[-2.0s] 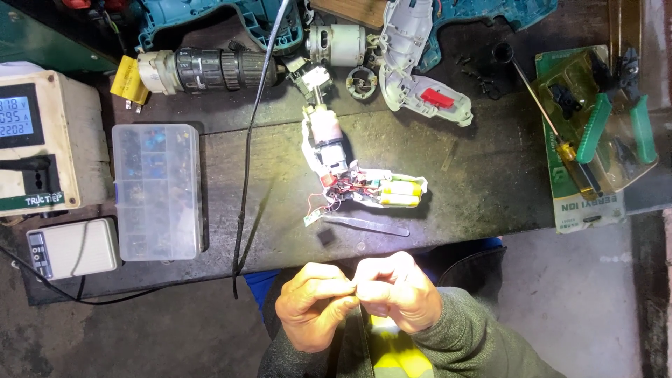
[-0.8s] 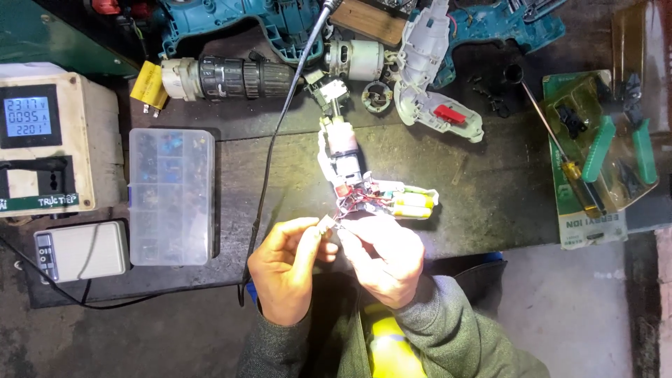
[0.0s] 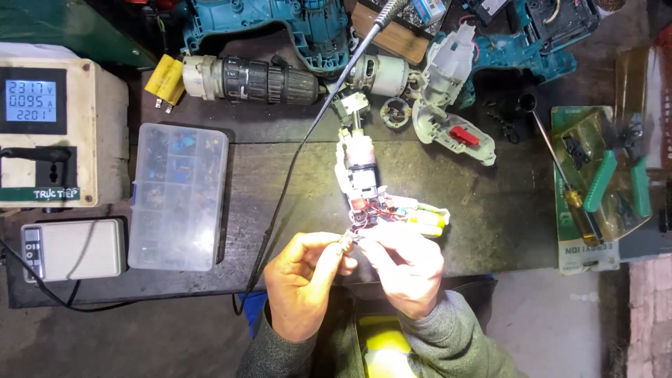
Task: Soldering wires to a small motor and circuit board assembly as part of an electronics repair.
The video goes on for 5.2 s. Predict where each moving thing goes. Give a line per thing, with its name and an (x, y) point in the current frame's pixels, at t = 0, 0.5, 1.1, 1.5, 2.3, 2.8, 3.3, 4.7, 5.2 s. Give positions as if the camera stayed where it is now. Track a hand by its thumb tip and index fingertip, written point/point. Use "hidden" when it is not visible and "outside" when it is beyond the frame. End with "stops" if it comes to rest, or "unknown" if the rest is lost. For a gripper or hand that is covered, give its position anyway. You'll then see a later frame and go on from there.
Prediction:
tiny black electronic component: (356, 238) (357, 237) hidden hidden hidden hidden (367, 246) (368, 270) (369, 271)
left hand: (338, 247)/(341, 242) (343, 249)/(343, 245) (341, 249)/(344, 240) (344, 252)/(346, 245) (340, 250)/(342, 244) (339, 248)/(343, 243) (344, 255)/(336, 236) (361, 276)/(361, 265) (362, 274)/(363, 267)
right hand: (367, 241)/(368, 235) (363, 240)/(365, 237) (361, 246)/(367, 242) (363, 247)/(367, 241) (364, 250)/(365, 241) (364, 247)/(363, 239) (373, 249)/(378, 245) (375, 270)/(372, 269) (375, 270)/(372, 268)

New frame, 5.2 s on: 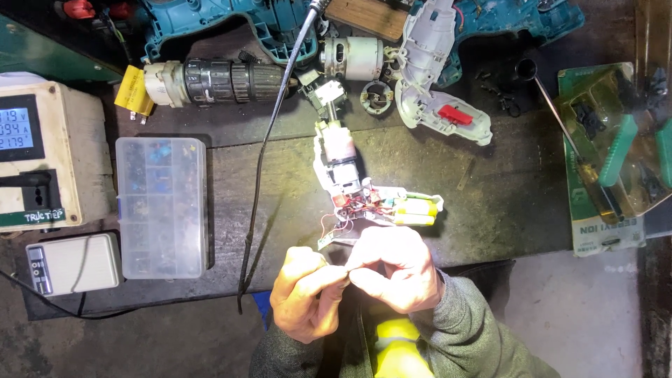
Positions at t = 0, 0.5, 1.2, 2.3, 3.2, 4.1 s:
tiny black electronic component: (348, 273) (347, 272) (347, 271) (347, 270) (346, 259) (337, 241)
left hand: (340, 277)/(341, 269) (339, 275)/(340, 269) (339, 276)/(341, 268) (342, 276)/(338, 266) (323, 268)/(312, 258) (317, 246)/(321, 238)
right hand: (352, 272)/(351, 269) (352, 270)/(351, 268) (351, 269)/(351, 266) (353, 267)/(352, 267) (352, 256)/(354, 257) (346, 245)/(345, 242)

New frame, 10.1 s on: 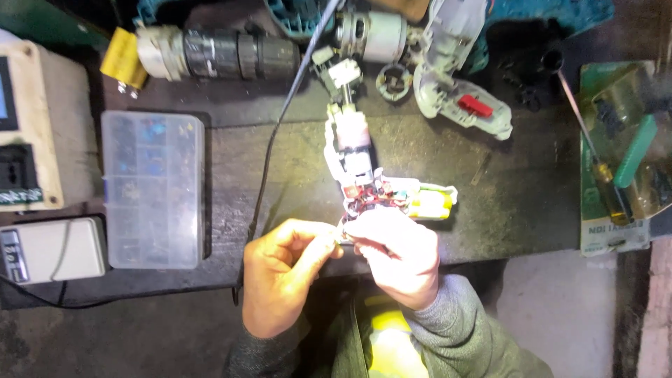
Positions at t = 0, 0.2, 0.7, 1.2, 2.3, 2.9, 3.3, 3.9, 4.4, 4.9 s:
tiny black electronic component: hidden hidden hidden hidden hidden hidden (364, 254) (363, 271) stops
left hand: (330, 238)/(335, 238) (329, 235)/(335, 239) (329, 234)/(334, 239) (331, 239)/(335, 240) (332, 243)/(337, 242) (338, 247)/(335, 246) (331, 239)/(318, 228) (357, 279)/(363, 268) (356, 274)/(364, 283) (357, 273)/(363, 284)
right hand: (360, 232)/(350, 229) (361, 232)/(350, 229) (358, 235)/(350, 229) (355, 238)/(352, 231) (357, 240)/(356, 234) (359, 244)/(356, 245) (372, 259)/(377, 254) (369, 292)/(372, 276) (365, 290)/(369, 274) (365, 289)/(368, 274)

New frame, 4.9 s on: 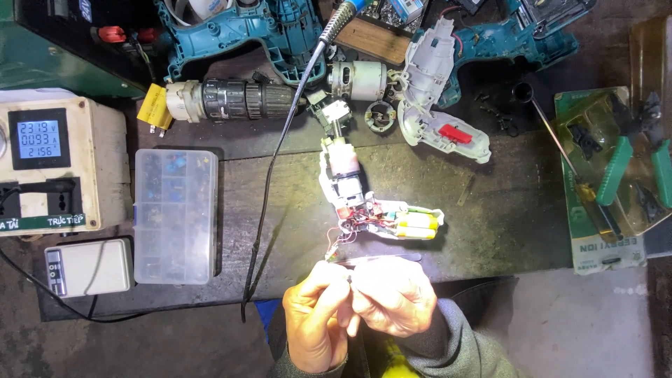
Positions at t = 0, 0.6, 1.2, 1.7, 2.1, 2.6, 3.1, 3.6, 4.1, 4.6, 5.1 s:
tiny black electronic component: (350, 278) hidden hidden (346, 258) (342, 251) (345, 248) hidden hidden hidden hidden hidden
left hand: (347, 283)/(353, 294) (347, 282)/(353, 291) (346, 280)/(350, 287) (327, 271)/(311, 252) (325, 262)/(325, 249) (327, 260)/(325, 243) (325, 258)/(332, 250) (329, 261)/(334, 254) stops
right hand: (354, 297)/(356, 283) (351, 298)/(354, 282) (355, 299)/(354, 285) (355, 263)/(358, 260) (353, 257)/(356, 253) (355, 253)/(356, 251) (358, 253)/(355, 253) (356, 254)/(357, 252) (355, 253)/(353, 253) (356, 257)/(353, 255) (357, 255)/(351, 260)

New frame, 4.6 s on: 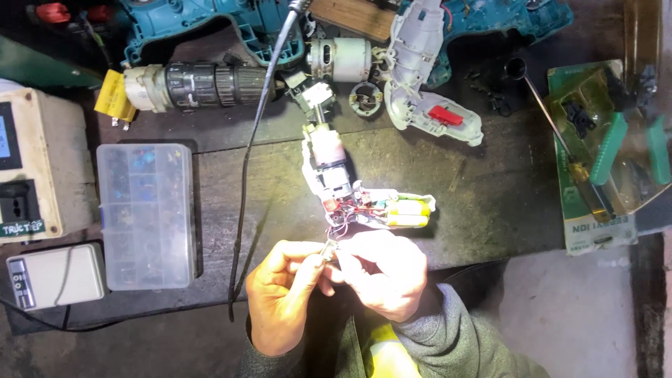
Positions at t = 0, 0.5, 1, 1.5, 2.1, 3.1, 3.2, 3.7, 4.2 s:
left hand: (319, 260)/(324, 254) (319, 259)/(324, 252) (320, 260)/(325, 252) (318, 258)/(323, 254) (317, 259)/(322, 253) (308, 254)/(319, 247) (308, 253)/(317, 246) (323, 253)/(309, 240) (304, 265)/(303, 240)
right hand: (345, 253)/(341, 250) (345, 250)/(339, 255) (346, 249)/(341, 249) (341, 251)/(339, 244) (340, 252)/(336, 245) (340, 250)/(340, 241) (340, 249)/(344, 241) (341, 258)/(341, 248) (421, 285)/(424, 274)

